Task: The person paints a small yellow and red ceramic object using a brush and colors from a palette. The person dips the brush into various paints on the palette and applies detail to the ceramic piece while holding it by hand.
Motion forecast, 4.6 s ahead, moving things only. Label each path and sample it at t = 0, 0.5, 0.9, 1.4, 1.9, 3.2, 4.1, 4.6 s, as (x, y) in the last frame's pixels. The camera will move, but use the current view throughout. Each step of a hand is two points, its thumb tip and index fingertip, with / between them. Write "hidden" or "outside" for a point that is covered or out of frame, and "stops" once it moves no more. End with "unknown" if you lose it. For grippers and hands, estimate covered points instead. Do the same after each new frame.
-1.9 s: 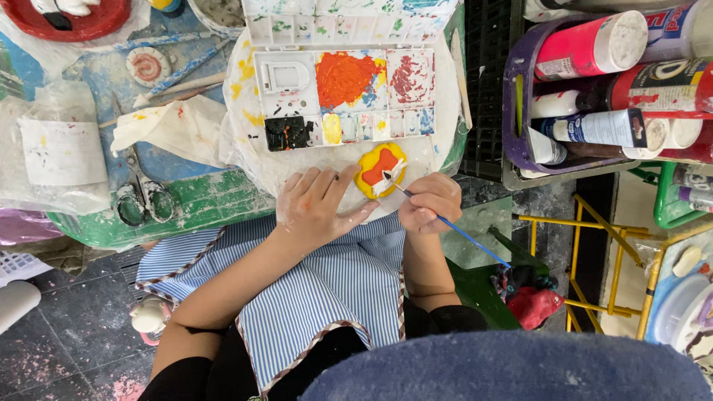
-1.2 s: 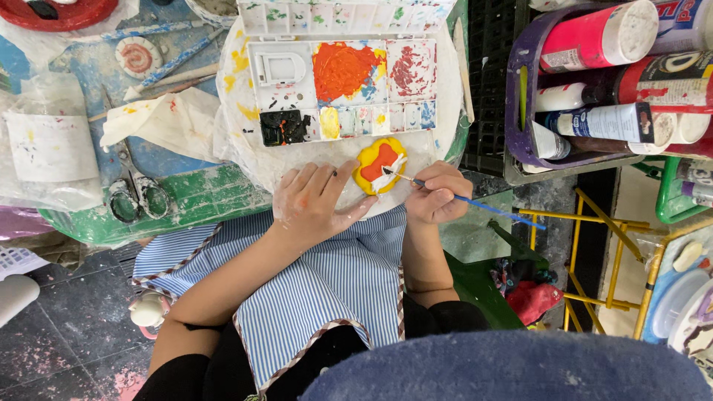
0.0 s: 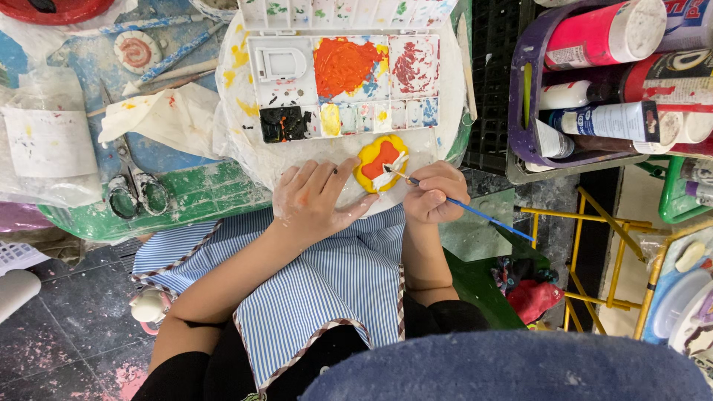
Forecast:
blue-handled paintbrush: (460, 204) (460, 205) (459, 206) (483, 178) (476, 172) (477, 169) (477, 154) (331, 87)
left hand: (369, 194)/(351, 159) (370, 192)/(351, 160) (370, 192)/(351, 160) (374, 197)/(350, 153) (361, 209)/(335, 156) (367, 220)/(342, 164) (137, 137)/(88, 96) (155, 159)/(131, 146)
right hand: (435, 190)/(432, 179) (432, 190)/(423, 180) (435, 193)/(427, 182) (486, 173)/(469, 165) (468, 164)/(464, 158) (480, 162)/(459, 155) (448, 136)/(447, 130) (292, 112)/(301, 98)

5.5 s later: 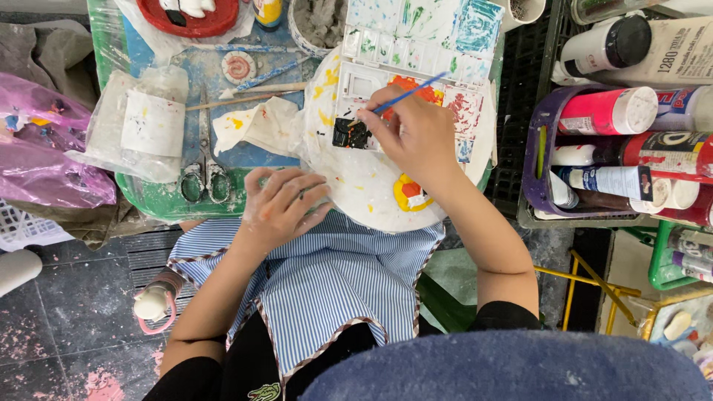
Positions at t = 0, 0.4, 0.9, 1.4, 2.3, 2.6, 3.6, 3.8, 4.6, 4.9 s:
blue-handled paintbrush: (397, 100) (409, 98) (496, 94) (510, 214) (488, 235) (491, 236) (480, 248) (479, 248) (489, 243) (489, 241)
left hand: (327, 202)/(323, 187) (337, 206)/(333, 184) (337, 204)/(333, 185) (387, 219)/(389, 201) (394, 215)/(394, 187) stops
right hand: (364, 114)/(377, 109) (373, 115)/(387, 112) (438, 102)/(445, 106) (491, 201)/(486, 199) (457, 219)/(462, 212) (459, 220)/(462, 211) (450, 222)/(454, 218) (449, 222)/(451, 218) (458, 223)/(464, 215) (457, 220)/(461, 212)

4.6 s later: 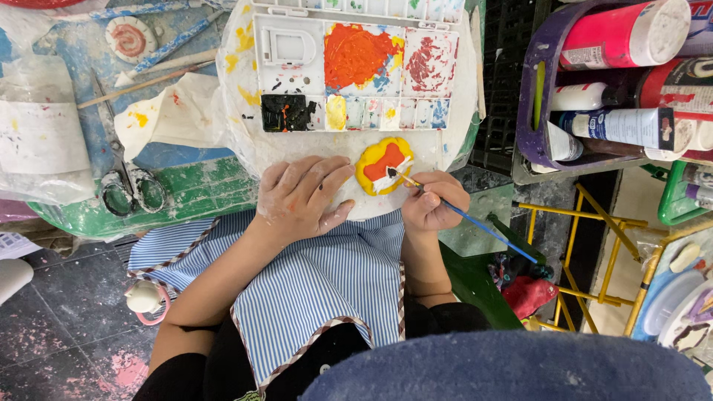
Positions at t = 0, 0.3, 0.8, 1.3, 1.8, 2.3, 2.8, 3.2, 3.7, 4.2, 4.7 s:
blue-handled paintbrush: (465, 216) (465, 213) (470, 211) (475, 207) (469, 213) (476, 206) (474, 205) (472, 206) (476, 204) (465, 217) (443, 233)
right hand: (427, 197)/(437, 184) (427, 193)/(433, 180) (431, 194)/(434, 182) (440, 191)/(445, 184) (429, 191)/(438, 183) (443, 187)/(446, 183) (437, 183)/(440, 180) (437, 180)/(437, 179) (448, 180)/(446, 180) (430, 197)/(433, 186) (410, 200)/(416, 194)

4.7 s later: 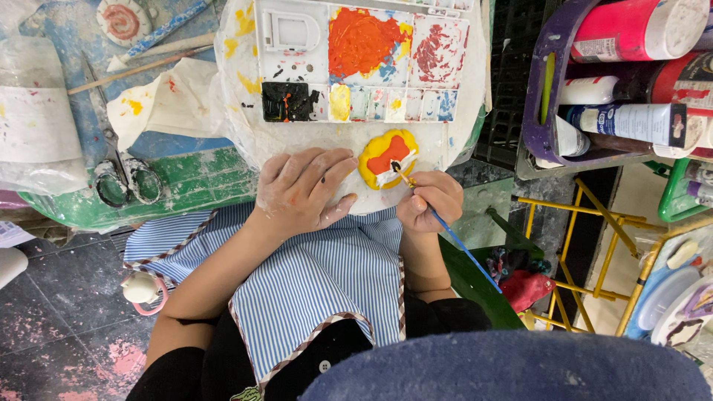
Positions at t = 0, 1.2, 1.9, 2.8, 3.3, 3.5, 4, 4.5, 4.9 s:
blue-handled paintbrush: (448, 229) (469, 216) (492, 217) (403, 182) (399, 204) (365, 179) (374, 183) (387, 182) (432, 167)
yellow and red ceramic piece: (389, 159) (389, 159) (389, 159) (382, 151) (361, 164) (319, 159) (318, 157) (314, 155) (304, 156)
left hand: (355, 191)/(350, 157) (354, 189)/(349, 156) (350, 189)/(344, 152) (352, 216)/(337, 153) (272, 146)/(330, 106) (240, 132)/(328, 91) (298, 189)/(310, 93) (307, 197)/(303, 104) (310, 196)/(274, 114)
right hand: (414, 195)/(420, 189) (422, 184)/(424, 178) (487, 190)/(478, 162) (354, 165)/(413, 144) (340, 194)/(410, 159) (306, 187)/(357, 151) (312, 198)/(363, 126) (340, 196)/(376, 118) (421, 154)/(400, 142)

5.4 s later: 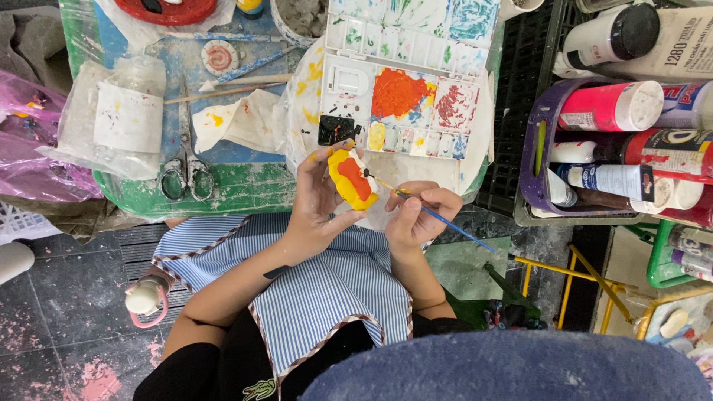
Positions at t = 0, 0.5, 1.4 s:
blue-handled paintbrush: (435, 214) (434, 210) (470, 195)
right hand: (412, 198)/(428, 193) (410, 192)/(424, 188) (438, 170)/(449, 169)

